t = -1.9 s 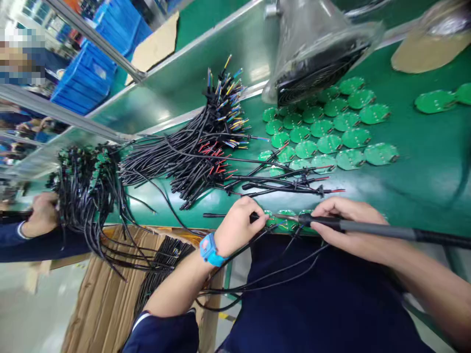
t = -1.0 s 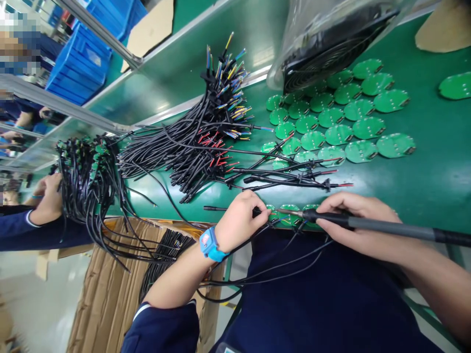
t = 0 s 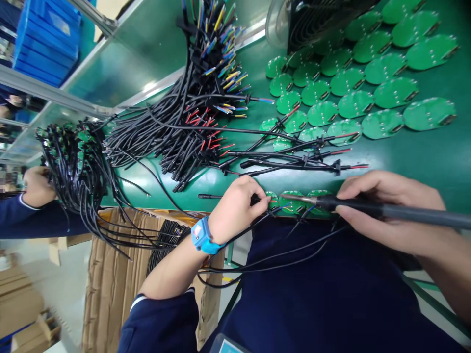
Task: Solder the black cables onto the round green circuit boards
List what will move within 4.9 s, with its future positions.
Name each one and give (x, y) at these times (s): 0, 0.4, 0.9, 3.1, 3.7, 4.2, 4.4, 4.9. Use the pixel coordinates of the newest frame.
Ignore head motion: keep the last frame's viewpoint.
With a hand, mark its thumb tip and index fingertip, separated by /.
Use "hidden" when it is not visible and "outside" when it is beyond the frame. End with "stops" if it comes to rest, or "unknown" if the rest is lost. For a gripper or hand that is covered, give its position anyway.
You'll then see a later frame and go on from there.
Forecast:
soldering iron with gray handle: (383, 210) (366, 213) (376, 212) outside (446, 209) (424, 212) (421, 213) (431, 209)
short black cable: hidden hidden hidden (284, 167) (247, 197) stops
left hand: (269, 199)/(267, 203) (269, 198)/(266, 203) (269, 199)/(267, 203) (325, 164)/(317, 162) (293, 201)/(293, 201) stops
right hand: (337, 210)/(341, 198) (328, 215)/(330, 203) (336, 211)/(340, 199) (433, 198)/(436, 196) (379, 207)/(386, 201) (365, 208)/(368, 200) (365, 206)/(365, 198) (372, 204)/(377, 199)

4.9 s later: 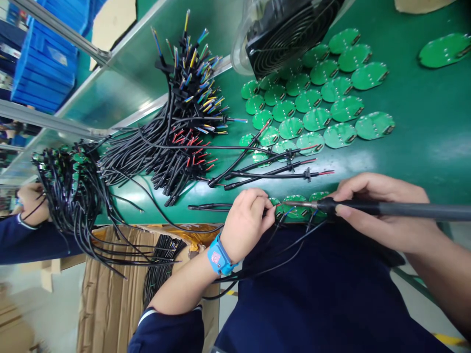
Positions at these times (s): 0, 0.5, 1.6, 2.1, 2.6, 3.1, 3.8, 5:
soldering iron with gray handle: (379, 209) (371, 210) (372, 212) (432, 207) (432, 201) (433, 194) (421, 196) (424, 191)
short black cable: (230, 207) (230, 207) (230, 208) (228, 208) (219, 208) hidden hidden hidden
short black cable: (269, 160) (269, 160) (269, 160) (269, 160) (272, 161) (249, 206) stops
left hand: (273, 209)/(272, 208) (274, 209)/(273, 208) (274, 207)/(272, 209) (273, 208)/(270, 209) (306, 150)/(303, 146) (300, 209)/(301, 208) stops
right hand: (335, 207)/(340, 202) (331, 208)/(334, 203) (332, 210)/(337, 206) (391, 202)/(398, 195) unknown

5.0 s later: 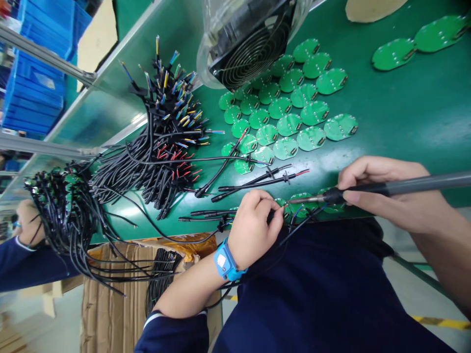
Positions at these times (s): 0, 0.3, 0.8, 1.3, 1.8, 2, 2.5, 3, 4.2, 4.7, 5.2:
soldering iron with gray handle: (384, 188) (382, 190) (382, 192) (382, 198) (437, 200) (447, 200) (444, 199) (440, 200) (457, 207) (454, 212) (469, 206)
strip of round green circuit boards: (275, 209) (275, 209) (275, 209) (275, 209) (275, 209) (275, 209) (256, 212) (278, 210) stops
short black cable: (261, 183) (261, 183) (261, 183) (261, 183) (261, 183) (262, 183) (252, 210) stops
left hand: (281, 211)/(282, 210) (282, 209)/(282, 209) (283, 207)/(282, 210) (282, 205)/(281, 211) (286, 194)/(283, 196) (303, 173)/(297, 174) (305, 205)/(306, 206) (304, 202)/(304, 203) (305, 205)/(307, 204) (307, 204)/(305, 207) (308, 202)/(302, 207)
right hand: (340, 195)/(345, 191) (340, 195)/(343, 192) (340, 198)/(342, 193) (343, 203)/(345, 197) (381, 204)/(396, 191) (382, 201)/(397, 190) (373, 202)/(388, 195) (375, 202)/(390, 197) (390, 202)/(408, 202) (383, 209)/(400, 204) (406, 200)/(423, 197)

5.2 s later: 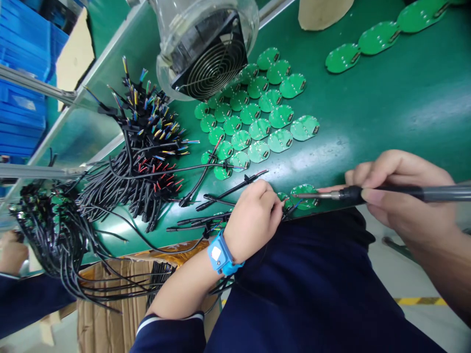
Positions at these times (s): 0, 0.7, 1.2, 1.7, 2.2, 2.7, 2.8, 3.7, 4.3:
soldering iron with gray handle: (408, 194) outside (467, 192) (457, 194) outside (453, 193) (454, 191) (469, 190) outside
short black cable: (231, 215) (211, 221) hidden hidden hidden hidden hidden hidden hidden
short black cable: (233, 189) (235, 190) (251, 203) stops
left hand: (282, 202)/(279, 207) (268, 180)/(269, 180) (311, 193)/(307, 201) (309, 193)/(307, 200) (309, 192)/(306, 198) stops
right hand: (361, 193)/(374, 188) (411, 182)/(434, 175) (391, 193)/(402, 187) (387, 194)/(399, 188) (405, 191)/(420, 185) (382, 193)/(391, 184) (383, 192)/(393, 184) (396, 190)/(407, 184) (449, 166)/(459, 161)

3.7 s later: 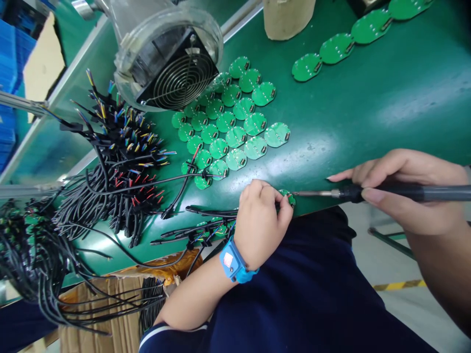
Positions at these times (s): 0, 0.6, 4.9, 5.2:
soldering iron with gray handle: (416, 193) (450, 182) hidden (309, 188)
strip of round green circuit boards: (371, 26) (371, 26) hidden (245, 197)
bunch of black cables: hidden (102, 171) outside (139, 207)
left hand: (283, 198)/(281, 204) (285, 197)/(282, 202) (40, 183)/(37, 173) (177, 198)/(161, 177)
right hand: (359, 193)/(367, 188) (396, 172)/(405, 167) unknown

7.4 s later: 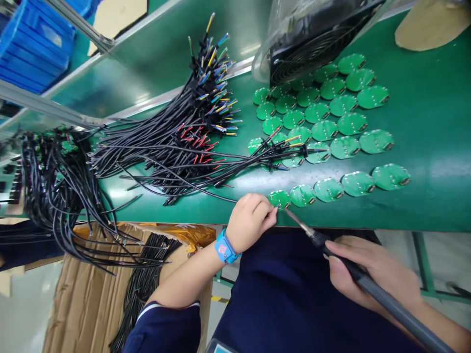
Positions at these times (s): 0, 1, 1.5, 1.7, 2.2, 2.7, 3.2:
soldering iron with gray handle: (361, 278) (364, 230) (365, 210) (364, 214) (384, 211) (426, 217) (434, 232)
long black cable: hidden hidden hidden hidden hidden (209, 163) (214, 178)
left hand: (275, 210)/(271, 213) (276, 207)/(274, 211) (275, 206)/(277, 207) (275, 204)/(276, 205) (275, 200)/(275, 206) (281, 159)/(275, 154) (290, 169)/(303, 157)

